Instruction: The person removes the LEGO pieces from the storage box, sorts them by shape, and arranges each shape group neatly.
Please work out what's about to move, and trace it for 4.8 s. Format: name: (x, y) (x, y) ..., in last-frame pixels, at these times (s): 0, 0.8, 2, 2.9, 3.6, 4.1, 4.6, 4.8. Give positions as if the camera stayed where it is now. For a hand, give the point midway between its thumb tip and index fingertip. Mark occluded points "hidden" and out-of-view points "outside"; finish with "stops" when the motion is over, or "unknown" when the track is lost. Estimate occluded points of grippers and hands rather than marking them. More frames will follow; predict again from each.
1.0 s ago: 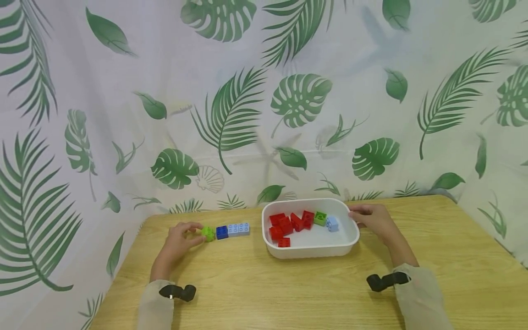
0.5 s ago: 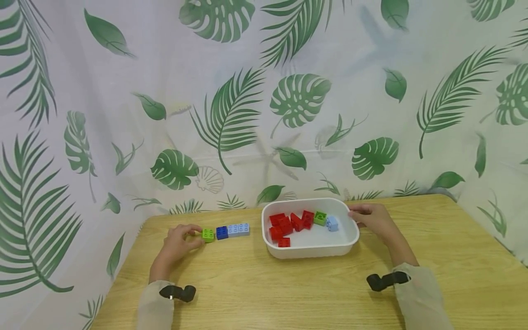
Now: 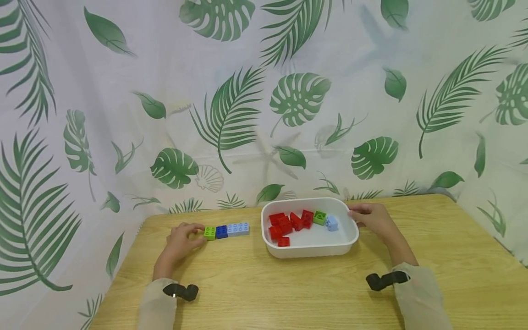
left hand: (218, 228) (219, 228) (220, 228) (219, 223) (252, 212) (291, 206) (321, 206) (329, 209)

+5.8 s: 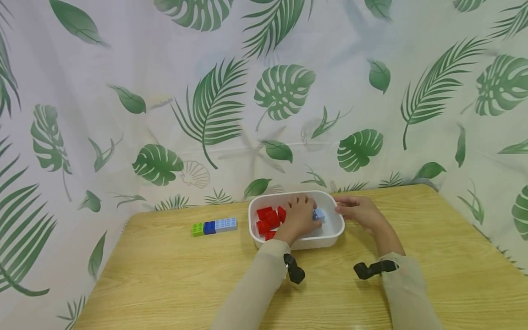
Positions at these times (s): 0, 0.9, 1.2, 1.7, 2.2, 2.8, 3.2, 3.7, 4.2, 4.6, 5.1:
light blue square brick: (318, 214) (315, 210) (296, 204) (241, 200) (205, 209) (179, 227) (178, 232) (182, 231) (185, 230) stops
left hand: (321, 211) (317, 207) (299, 201) (250, 200) (218, 208) (194, 224) (195, 228) (200, 226) (204, 224) stops

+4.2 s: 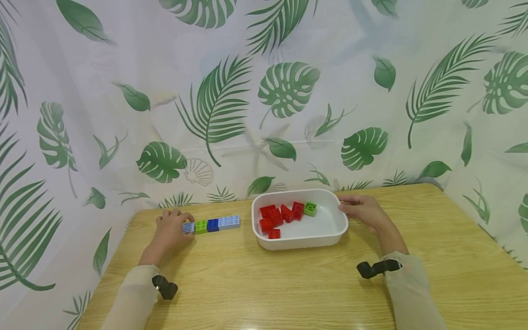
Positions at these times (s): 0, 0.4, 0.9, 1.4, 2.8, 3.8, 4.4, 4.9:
left hand: (207, 222) (208, 222) (208, 220) (214, 211) (317, 198) (322, 207) (319, 212) (316, 213)

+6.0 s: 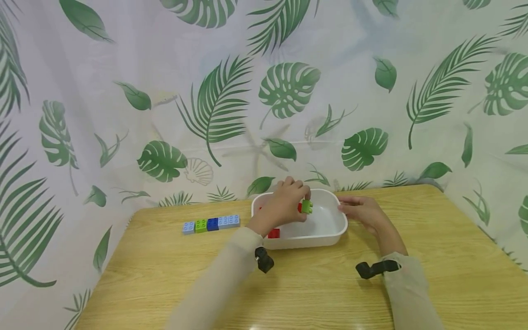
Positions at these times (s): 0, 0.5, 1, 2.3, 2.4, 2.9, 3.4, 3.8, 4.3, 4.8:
lime green square brick: (307, 207) (281, 195) (235, 199) (174, 223) (174, 225) (175, 228) stops
left hand: (312, 204) (286, 194) (245, 197) (188, 219) (188, 220) (189, 223) stops

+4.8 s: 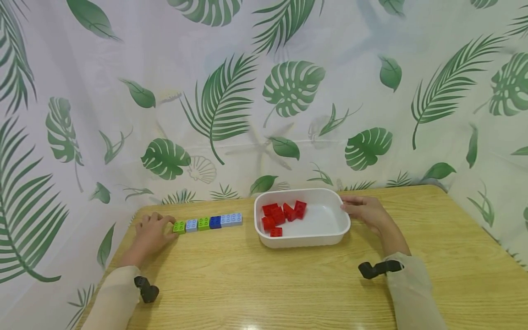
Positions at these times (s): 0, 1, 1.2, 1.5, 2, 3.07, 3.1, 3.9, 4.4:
left hand: (193, 222) (196, 222) (195, 222) (195, 221) (195, 219) (255, 204) (257, 204) (277, 214) (278, 216)

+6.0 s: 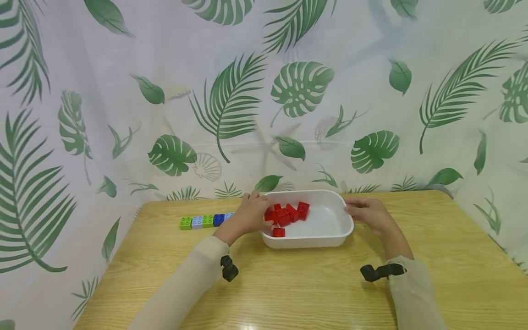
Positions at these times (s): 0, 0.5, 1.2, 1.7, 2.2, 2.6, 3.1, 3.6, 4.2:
red square brick: (270, 214) (265, 209) (238, 222) (230, 229) (228, 233) stops
left hand: (281, 215) (275, 207) (249, 219) (244, 225) (242, 228) stops

